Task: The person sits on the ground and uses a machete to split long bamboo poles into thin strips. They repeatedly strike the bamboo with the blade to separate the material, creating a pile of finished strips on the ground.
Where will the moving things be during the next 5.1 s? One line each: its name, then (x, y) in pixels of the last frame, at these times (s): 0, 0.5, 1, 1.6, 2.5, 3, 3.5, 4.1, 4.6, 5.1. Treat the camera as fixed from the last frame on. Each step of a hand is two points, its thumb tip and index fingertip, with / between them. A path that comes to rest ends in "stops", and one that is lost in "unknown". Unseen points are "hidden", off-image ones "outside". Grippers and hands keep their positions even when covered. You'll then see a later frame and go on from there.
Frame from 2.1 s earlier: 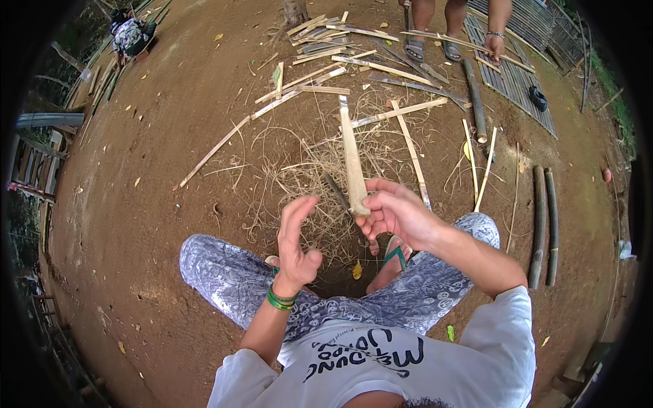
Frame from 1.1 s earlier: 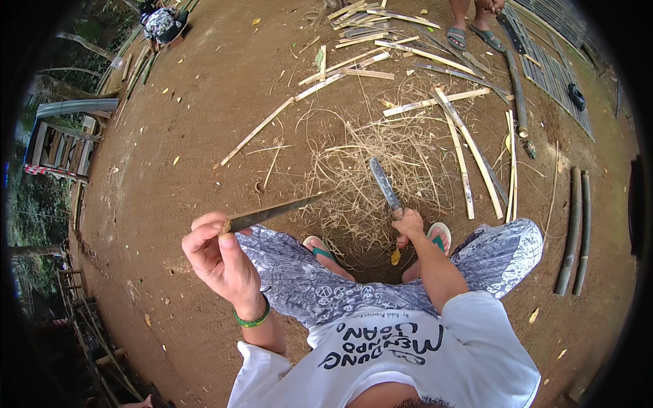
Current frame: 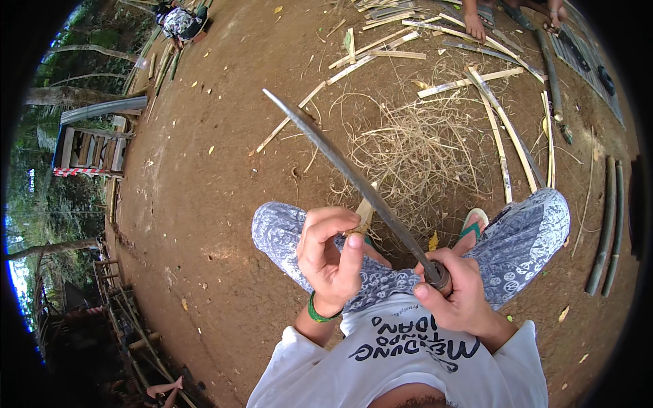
flat bamboo strip: (365, 209) (360, 219) (358, 233) (363, 231) (365, 231) (365, 220) (351, 217) (332, 206) (326, 201) (323, 202)
machete: (362, 186) (324, 264) (311, 277) (319, 275) (319, 273) (328, 244) (342, 209) (351, 191) (344, 200) (369, 186)
left hand: (356, 232)/(350, 225) (340, 267)/(327, 244) (354, 283)/(337, 262) (367, 281)/(350, 264) (359, 287)/(341, 267) (353, 288)/(330, 263) (342, 283)/(321, 261) (310, 270)/(296, 252) (302, 261)/(288, 245) (295, 257)/(285, 243)
right hand: (411, 294)/(422, 266) (396, 321)/(408, 290) (386, 333)/(399, 304) (394, 333)/(410, 305) (394, 330)/(408, 315) (383, 298)/(398, 289) (386, 252)/(396, 250) (386, 220)/(397, 227) (381, 224)/(389, 222) (396, 207)/(410, 209)

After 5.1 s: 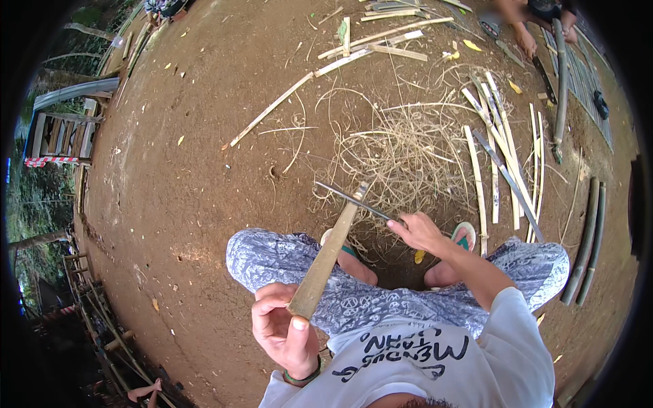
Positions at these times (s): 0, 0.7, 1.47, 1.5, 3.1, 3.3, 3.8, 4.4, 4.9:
flat bamboo strip: (331, 250) (333, 249) (344, 264) (345, 265) (334, 258) (338, 260) (334, 260) (335, 265) (327, 257)
machete: (365, 206) (363, 210) (299, 301) (302, 300) (364, 208) (388, 199) (383, 197) (389, 196) (361, 208)
left hand: (302, 321)/(284, 297) (306, 324)/(285, 297) (325, 324)/(315, 314) (326, 325)/(316, 315) (302, 329)/(298, 313) (307, 332)/(302, 315) (307, 336)/(299, 320) (309, 338)/(299, 321) (285, 317)/(285, 290)
right hand: (389, 225)/(401, 225) (388, 225)/(402, 228) (379, 325)/(382, 312) (380, 326)/(383, 312) (383, 221)/(399, 224) (400, 208)/(416, 214) (399, 208)/(412, 214) (405, 205)/(419, 209) (384, 225)/(390, 230)

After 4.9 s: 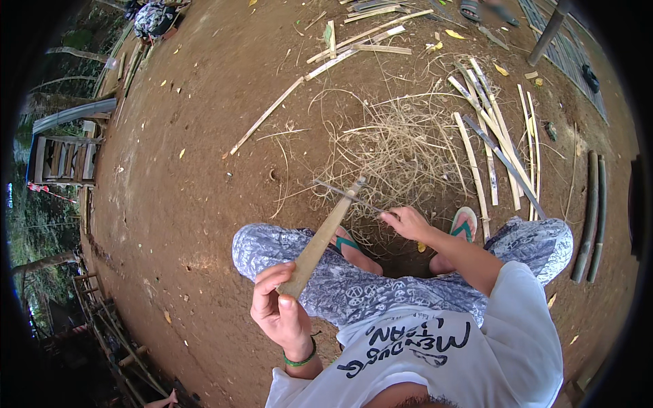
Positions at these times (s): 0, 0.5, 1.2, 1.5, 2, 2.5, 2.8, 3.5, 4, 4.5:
flat bamboo strip: (322, 239) (317, 241) (307, 233) (304, 235) (310, 235) (322, 251) (336, 256) (327, 64) (374, 80) (404, 136)
machete: (359, 201) (360, 215) (367, 200) (365, 196) (370, 193) (381, 189) (370, 164) (350, 127) (350, 214) (392, 62)
left hand: (285, 299)/(284, 274) (275, 298)/(278, 277) (243, 290)/(253, 269) (248, 294)/(258, 273) (263, 296)/(271, 276) (282, 322)/(276, 270) (329, 285)/(329, 281) (344, 180)/(369, 170) (380, 166)/(370, 138) (393, 241)/(397, 205)
right hand: (382, 215)/(390, 220) (383, 226)/(391, 226) (387, 214)/(395, 218) (383, 212)/(391, 216) (386, 208)/(397, 217) (394, 194)/(410, 203) (384, 177)/(397, 196) (409, 163)/(425, 161) (404, 221)/(432, 189) (442, 99)/(451, 110)

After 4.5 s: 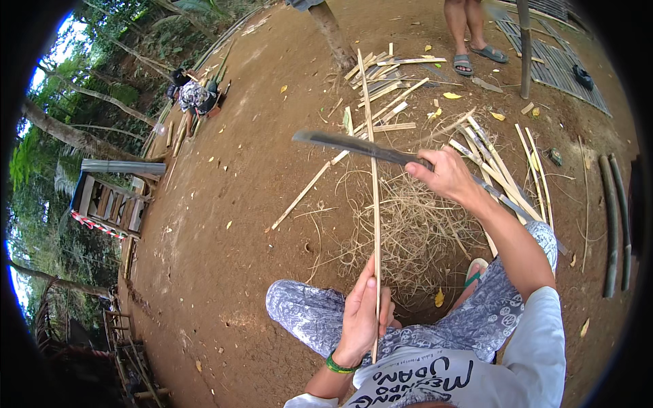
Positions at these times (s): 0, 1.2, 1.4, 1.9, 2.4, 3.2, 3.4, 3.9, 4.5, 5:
flat bamboo strip: (375, 204) (359, 196) (354, 201) (356, 198) (358, 198) (362, 210) (376, 221) (378, 202) (402, 212) (410, 191)
machete: (369, 150) (354, 217) (355, 235) (354, 233) (355, 253) (362, 238) (379, 158) (372, 151) (411, 99) (425, 89)
left hand: (371, 279)/(379, 255) (354, 278)/(363, 256) (352, 280)/(357, 255) (355, 281)/(359, 257) (355, 291)/(361, 265) (353, 305)/(358, 282) (359, 317)/(367, 294) (370, 301)/(368, 276) (363, 309)/(391, 290) (379, 232)/(410, 220)
right hand: (405, 170)/(425, 176) (395, 229)/(424, 218) (392, 242)/(418, 224) (392, 241)/(421, 220) (394, 247)/(418, 223) (397, 236)/(422, 216) (415, 176)/(438, 177) (388, 211)/(392, 202) (413, 156)/(418, 173) (419, 155)/(424, 172)

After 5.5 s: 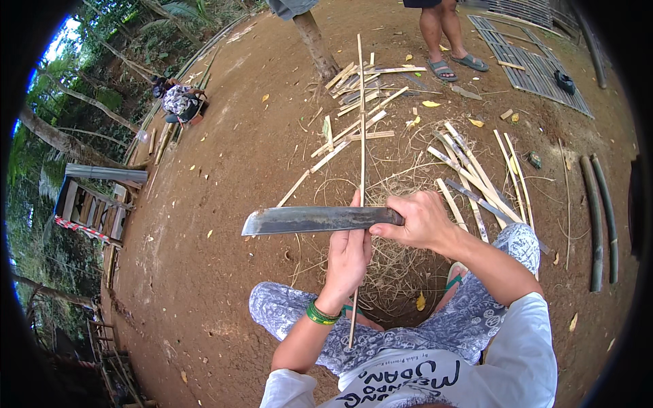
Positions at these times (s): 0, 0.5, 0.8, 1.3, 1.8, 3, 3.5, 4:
flat bamboo strip: (362, 184) (354, 204) (364, 234) (331, 227) (374, 223) (345, 224) (349, 229) (346, 238)
machete: (332, 218) (340, 208) (384, 116) (393, 96) (404, 100) (341, 184) (357, 150) (345, 204)
left hand: (360, 218)/(359, 194) (350, 245)/(352, 220) (341, 308)/(348, 282) (305, 293)/(329, 277) (347, 280)/(371, 281) (340, 257)/(352, 258) (335, 283)/(346, 283) (334, 292)/(346, 293)
right hand: (370, 233)/(402, 220) (377, 210)/(406, 197) (416, 137)/(435, 145) (417, 128)/(430, 158) (393, 155)/(397, 167) (379, 205)/(405, 197) (389, 191)/(413, 190) (383, 218)/(412, 202)

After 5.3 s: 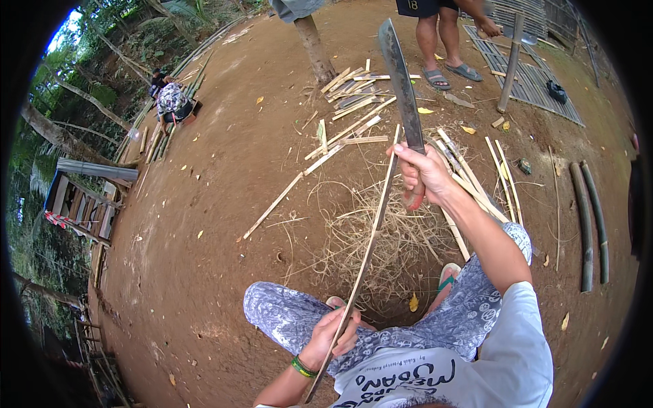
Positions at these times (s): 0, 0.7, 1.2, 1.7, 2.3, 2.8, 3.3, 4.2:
flat bamboo strip: (367, 255) (355, 213) (349, 247) (347, 255) (342, 264) (345, 256) (351, 269) (340, 231)
machete: (405, 100) (329, 233) (348, 184) (335, 234) (412, 102) (331, 242) (359, 162) (330, 246)
left hand: (341, 308)/(358, 322) (346, 252)/(354, 231) (344, 274)/(344, 250) (342, 287)/(343, 264) (319, 312)/(334, 291) (335, 289)/(343, 267) (339, 307)/(345, 284) (345, 269)/(346, 272)
right hand: (398, 145)/(394, 156) (367, 242)/(397, 223) (380, 202)/(407, 193) (371, 239)/(395, 221) (432, 127)/(439, 145) (369, 244)/(397, 224) (390, 184)/(414, 180) (368, 249)/(394, 227)

